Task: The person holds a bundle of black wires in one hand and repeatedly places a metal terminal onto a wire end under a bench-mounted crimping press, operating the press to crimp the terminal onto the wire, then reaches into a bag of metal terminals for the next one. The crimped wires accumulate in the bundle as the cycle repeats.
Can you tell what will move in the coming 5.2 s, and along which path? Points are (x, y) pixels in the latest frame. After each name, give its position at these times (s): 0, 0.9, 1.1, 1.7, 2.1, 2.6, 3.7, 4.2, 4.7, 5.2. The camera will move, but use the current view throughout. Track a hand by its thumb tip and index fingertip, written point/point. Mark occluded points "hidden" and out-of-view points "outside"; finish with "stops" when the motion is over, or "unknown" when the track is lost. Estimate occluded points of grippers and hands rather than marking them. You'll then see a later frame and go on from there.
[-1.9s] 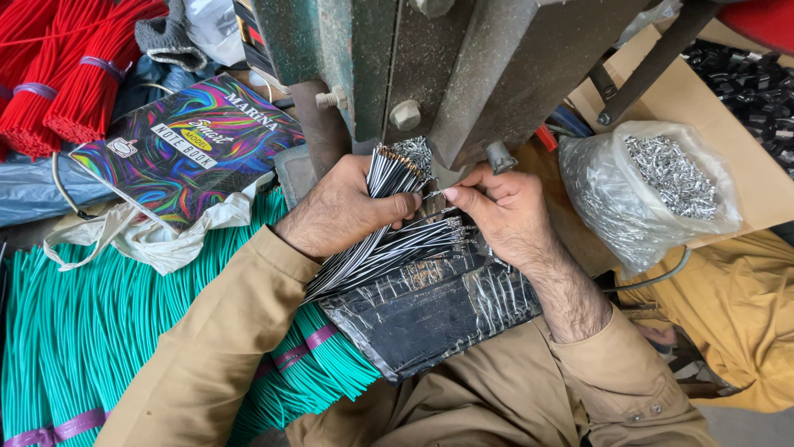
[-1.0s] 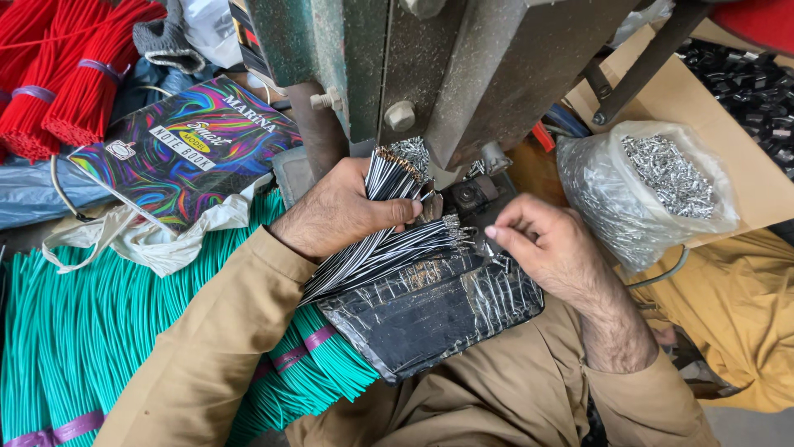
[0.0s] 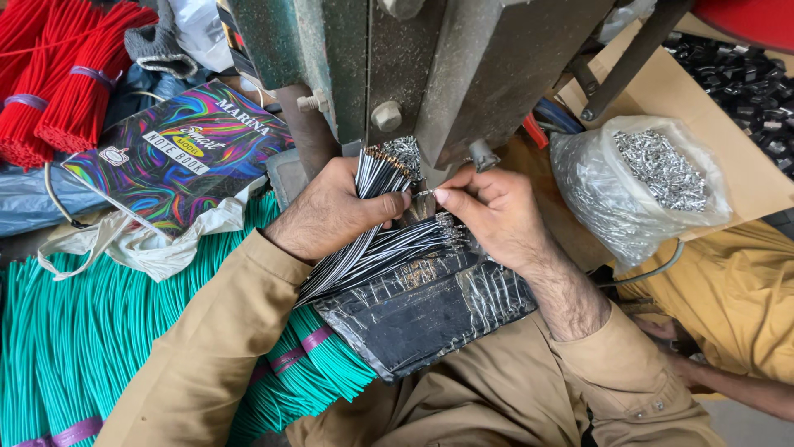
right hand: (443, 199)/(438, 192) (493, 214)/(485, 206) (462, 193)/(456, 183) (445, 193)/(443, 188) (454, 210)/(448, 199) (485, 215)/(481, 209) (443, 196)/(441, 191) (501, 260)/(499, 241) (490, 250)/(487, 241) (473, 190)/(468, 183)

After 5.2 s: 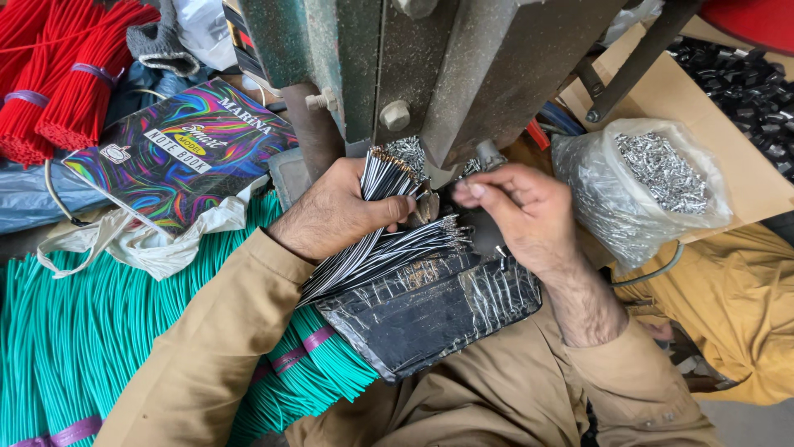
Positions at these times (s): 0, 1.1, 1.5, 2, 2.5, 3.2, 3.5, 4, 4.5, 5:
right hand: (476, 191)/(471, 184) (468, 222)/(461, 212) (482, 228)/(477, 216) (454, 194)/(449, 182) (446, 194)/(446, 191) (499, 255)/(495, 240) (499, 242)/(503, 232) (451, 194)/(448, 188) (446, 194)/(441, 187) (444, 195)/(441, 192)

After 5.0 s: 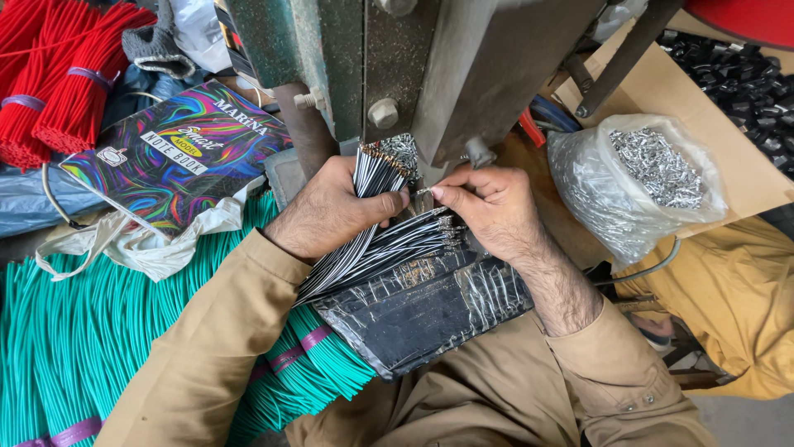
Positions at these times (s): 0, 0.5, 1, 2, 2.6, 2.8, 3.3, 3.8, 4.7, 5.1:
pinch of small silver terminals: hidden hidden hidden hidden hidden (659, 179) (630, 183) (492, 252) stops
left hand: (403, 201)/(400, 204) (407, 206)/(407, 209) (411, 209)/(409, 206) (405, 200)/(403, 203) (411, 217)/(407, 207) (411, 217)/(411, 205) (411, 214)/(408, 203) (410, 214)/(406, 203) (410, 209)/(410, 205) (404, 202)/(407, 194)
right hand: (440, 193)/(437, 190) (499, 261)/(484, 245) (485, 207)/(480, 202) (438, 191)/(436, 186) (641, 166)/(646, 151) (642, 188)/(639, 158) (623, 175)/(620, 161) (508, 257)/(492, 242) (503, 212)/(494, 200) (451, 192)/(446, 183)

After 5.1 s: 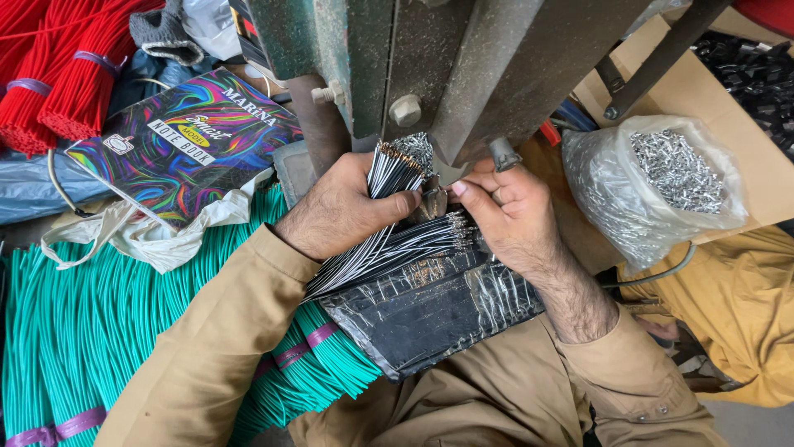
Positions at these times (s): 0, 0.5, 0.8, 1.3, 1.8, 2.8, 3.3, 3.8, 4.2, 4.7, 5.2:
left hand: (416, 201)/(419, 192) (413, 201)/(413, 196) (418, 202)/(419, 197) (418, 209)/(419, 203) (417, 202)/(418, 202) (422, 211)/(424, 207) (424, 212)/(428, 208) (414, 200)/(416, 201) (414, 199)/(411, 204) (421, 204)/(422, 207) (417, 202)/(413, 208)
right hand: (464, 191)/(459, 182) (453, 191)/(453, 186) (474, 215)/(464, 204) (487, 237)/(486, 226) (466, 191)/(460, 178) (481, 212)/(474, 202) (505, 212)/(501, 201) (460, 189)/(456, 183) (455, 190)/(450, 184) (506, 223)/(497, 214) (480, 189)/(474, 179)

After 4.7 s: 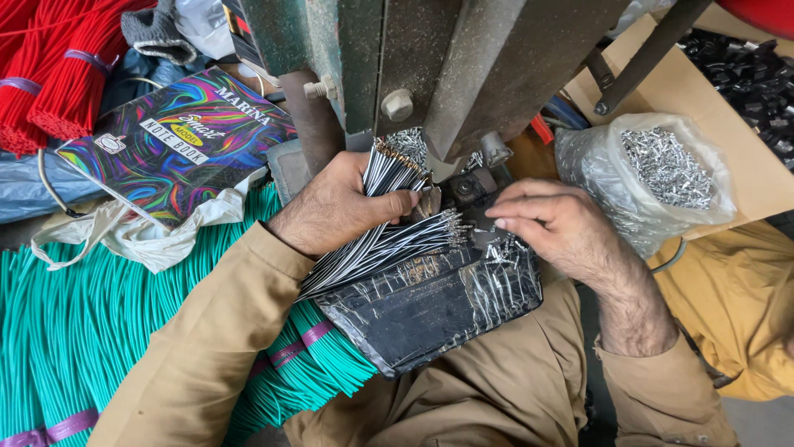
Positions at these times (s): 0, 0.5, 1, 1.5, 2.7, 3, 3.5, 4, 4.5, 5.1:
right hand: (499, 220)/(490, 212) (474, 186)/(468, 177) (447, 188)/(442, 185) (483, 234)/(482, 226) (473, 215)/(464, 203) (498, 243)/(496, 233) (493, 197)/(481, 191) (448, 183)/(447, 180) (448, 185)/(447, 180) (496, 251)/(496, 238)

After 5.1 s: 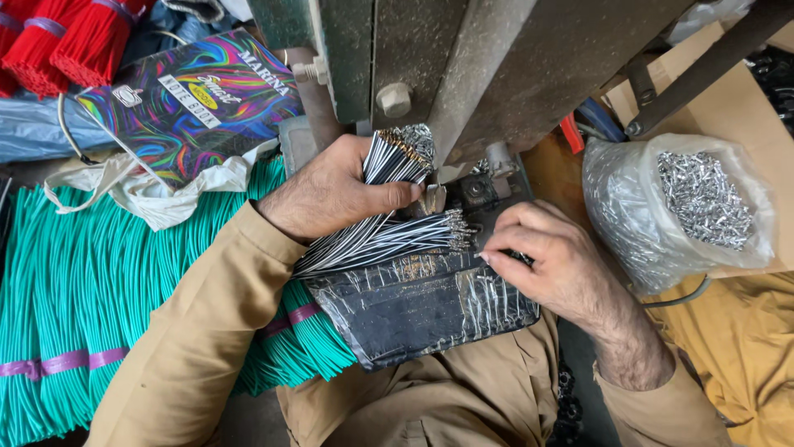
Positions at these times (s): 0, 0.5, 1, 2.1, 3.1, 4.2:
left hand: (417, 195)/(421, 191) (422, 199)/(419, 192) (416, 191)/(416, 193) (419, 191)/(407, 205) (414, 192)/(414, 194) (418, 192)/(415, 196)
right hand: (491, 261)/(493, 248) (501, 203)/(494, 196) (458, 186)/(455, 184) (457, 173)/(457, 170) (502, 262)/(496, 248) (457, 188)/(456, 187)

